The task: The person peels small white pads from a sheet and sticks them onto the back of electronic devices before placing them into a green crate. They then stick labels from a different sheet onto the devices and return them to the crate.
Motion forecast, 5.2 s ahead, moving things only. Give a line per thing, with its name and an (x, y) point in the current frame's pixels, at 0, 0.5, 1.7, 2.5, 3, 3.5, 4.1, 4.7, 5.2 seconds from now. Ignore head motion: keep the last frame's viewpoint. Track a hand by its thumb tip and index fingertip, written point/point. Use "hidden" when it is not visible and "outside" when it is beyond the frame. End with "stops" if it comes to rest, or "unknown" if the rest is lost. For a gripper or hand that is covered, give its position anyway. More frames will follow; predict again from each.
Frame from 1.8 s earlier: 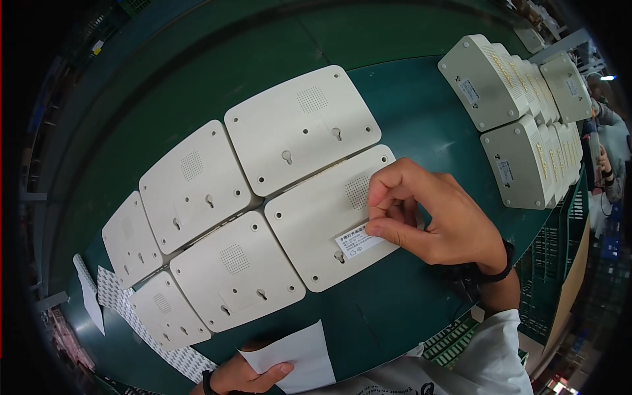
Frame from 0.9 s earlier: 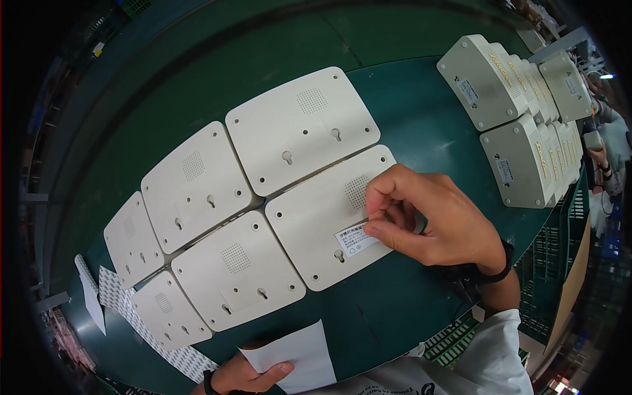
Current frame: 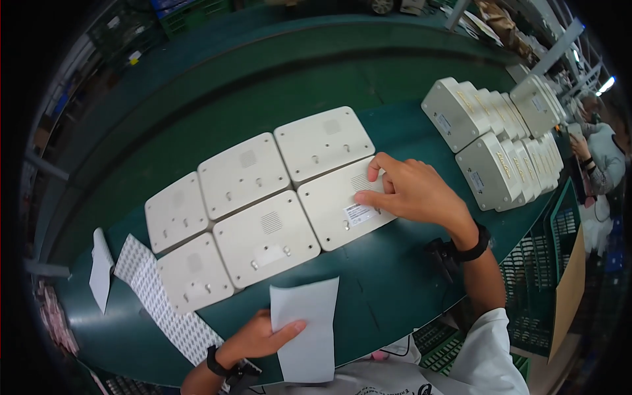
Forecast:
small white printed label: (360, 213) (373, 288) stops
empty glossy backing sheet: (306, 328) (178, 361) (141, 313) (154, 337) (140, 334) stops
sheet of printed labels: hidden hidden hidden hidden hidden hidden (71, 309) (289, 382) (357, 381)
left hand: (301, 324)/(306, 311) (147, 327)/(147, 310) (102, 256)/(116, 265) (143, 314)/(134, 302) (70, 311)/(63, 303) unknown
right hand: (371, 198)/(381, 179) (395, 228)/(398, 216) (391, 297)/(393, 293) (407, 292)/(409, 287) (364, 330)/(366, 325) (371, 356)/(381, 350) (152, 379)/(156, 359) (329, 383)/(315, 366) (376, 369)/(381, 343)

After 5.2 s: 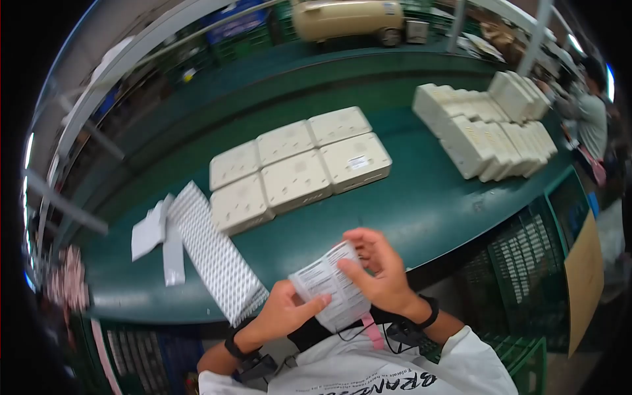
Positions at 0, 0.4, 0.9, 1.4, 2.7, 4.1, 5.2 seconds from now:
sheet of printed labels: (332, 286) (323, 271) hidden hidden (304, 283) (285, 251) (286, 253)
small white printed label: hidden hidden hidden hidden (276, 220) (277, 208) (279, 209)
left hand: (324, 294)/(331, 280) (312, 251)/(310, 254) (320, 251)/(319, 253) (311, 248)/(309, 250) (299, 290)/(296, 265) (270, 245)/(268, 247) (271, 246)/(267, 249)
right hand: (343, 266)/(342, 239) (320, 244)/(324, 237) (321, 249)/(328, 250) (309, 251)/(317, 249) (282, 221)/(286, 216) (282, 203)/(288, 201) (285, 209)/(287, 201)

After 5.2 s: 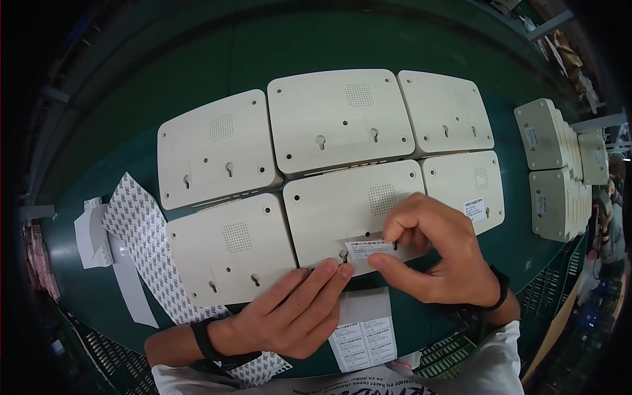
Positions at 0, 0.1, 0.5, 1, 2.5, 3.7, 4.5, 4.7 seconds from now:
sheet of printed labels: (362, 331) (361, 333) (358, 333) (360, 330) (361, 329) (361, 336) (308, 374) (300, 380)
left hand: (331, 306)/(316, 300) (331, 305)/(316, 302) (329, 303)/(316, 304) (324, 298)/(317, 298) (323, 296)/(319, 296) (321, 296)/(316, 297) (277, 360)/(282, 342) (276, 368)/(288, 351)
right hand: (382, 253)/(394, 241) (386, 256)/(398, 240) (387, 248)/(392, 200) (383, 241)/(385, 179) (377, 246)/(378, 190) (391, 234)/(398, 198) (325, 360)/(320, 334) (308, 372)/(304, 345)

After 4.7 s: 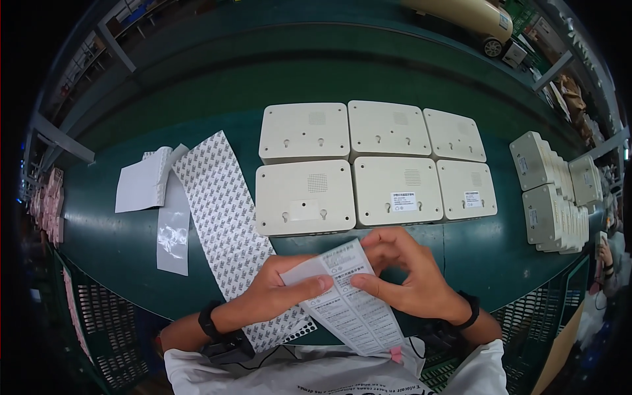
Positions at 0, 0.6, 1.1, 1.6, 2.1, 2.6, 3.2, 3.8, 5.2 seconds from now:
sheet of printed labels: (346, 296) (320, 297) (302, 309) (305, 291) (307, 284) (306, 285) (308, 285) (301, 290) (297, 264)
small white printed label: hidden hidden (313, 258) (303, 209) stops
left hand: (328, 280)/(337, 273) (312, 302)/(322, 288) (287, 293)/(296, 281) (294, 275)/(288, 252) (293, 270)/(280, 254) (292, 270)/(279, 254) (291, 267)/(277, 253) (274, 263)/(278, 259) (275, 257)/(290, 250)
right hand: (358, 281)/(362, 248) (326, 285)/(320, 273) (330, 267)/(336, 262) (318, 208)/(326, 209) (316, 211)/(328, 210) (316, 213)/(327, 211) (318, 211)/(327, 207) (332, 220)/(327, 199) (306, 277)/(302, 268)

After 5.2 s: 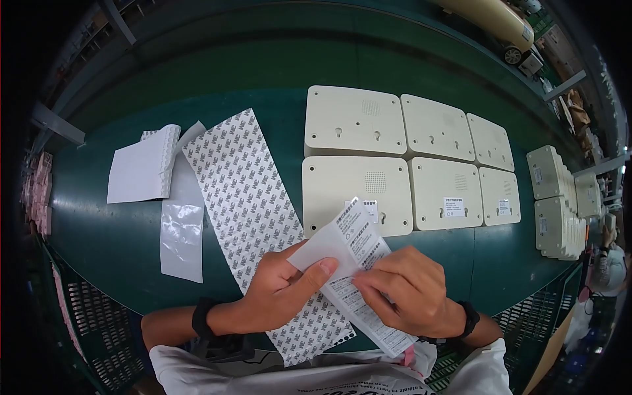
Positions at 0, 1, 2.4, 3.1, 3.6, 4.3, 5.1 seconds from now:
sheet of printed labels: (354, 275) (366, 219) hidden hidden (363, 219) (364, 198) (404, 141)
left hand: (329, 268)/(341, 257) (325, 187)/(340, 169) unknown
right hand: (361, 288)/(364, 281) (370, 120)/(377, 124) (366, 127)/(373, 128) (365, 126)/(371, 127) (365, 128)/(374, 122) (401, 152)/(398, 132) (429, 185)/(430, 168)

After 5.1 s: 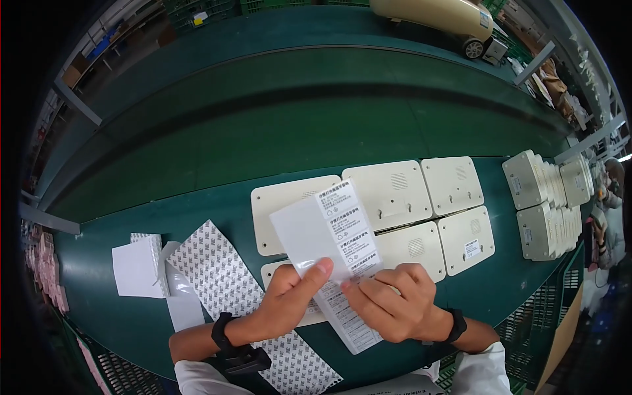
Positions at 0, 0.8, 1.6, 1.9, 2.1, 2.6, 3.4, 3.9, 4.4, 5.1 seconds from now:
sheet of printed labels: (334, 262) (361, 304) (361, 305) (360, 305) (360, 305) (360, 305) (359, 267) (391, 251) (427, 246) (438, 295)
left hand: (324, 267)/(339, 267) (345, 286)/(377, 258) (335, 289)/(377, 258) (336, 288)/(377, 258) unknown
right hand: (361, 297)/(355, 292) (397, 195)/(403, 198) (397, 194)/(401, 198) (397, 195)/(401, 198) (397, 195)/(401, 198) (395, 196)/(399, 198) (436, 214)/(439, 203) (414, 304)/(424, 289) (444, 284)/(455, 270) (484, 176)/(484, 179)

